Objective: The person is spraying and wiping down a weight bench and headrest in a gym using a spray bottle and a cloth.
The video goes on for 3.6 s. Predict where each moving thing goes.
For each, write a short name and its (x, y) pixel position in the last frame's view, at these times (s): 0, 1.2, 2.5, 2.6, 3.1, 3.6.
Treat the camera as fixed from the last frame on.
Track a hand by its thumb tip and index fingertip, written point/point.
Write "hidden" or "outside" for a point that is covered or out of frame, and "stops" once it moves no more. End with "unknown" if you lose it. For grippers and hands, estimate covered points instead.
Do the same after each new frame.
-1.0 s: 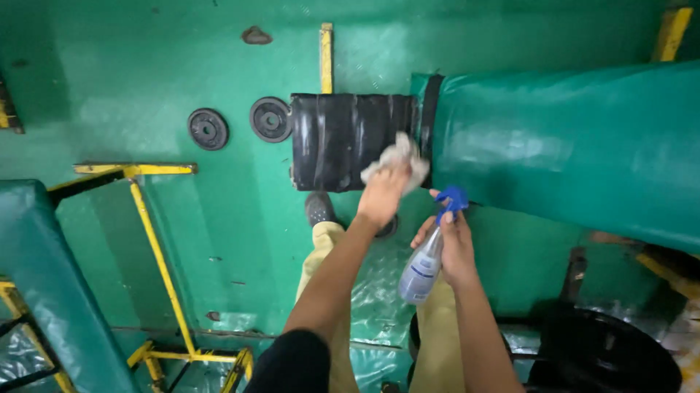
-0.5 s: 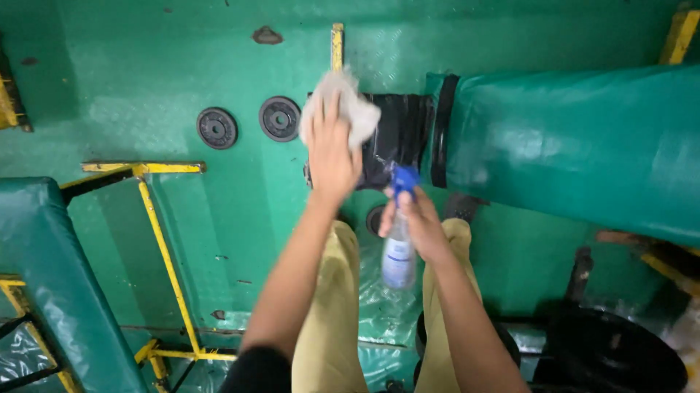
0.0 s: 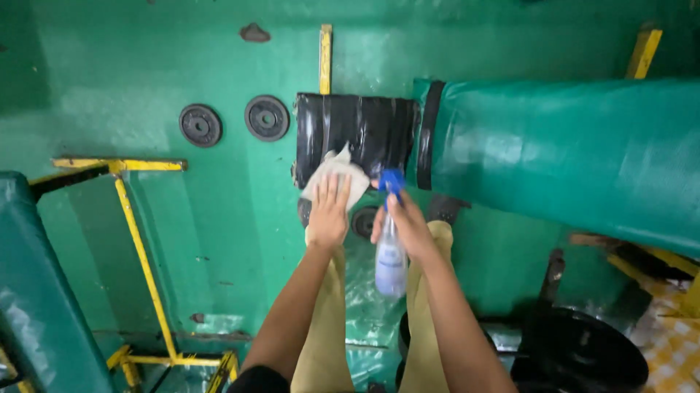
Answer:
white cleaning cloth: (337, 177) (374, 191) (655, 390) outside outside outside
clear spray bottle with blue trigger: (390, 243) (436, 293) outside outside outside outside
left hand: (342, 205)/(348, 173) (368, 222)/(381, 200) outside/(658, 346) outside/(697, 372) outside outside
right hand: (391, 197)/(377, 185) (446, 250)/(430, 231) outside outside outside outside

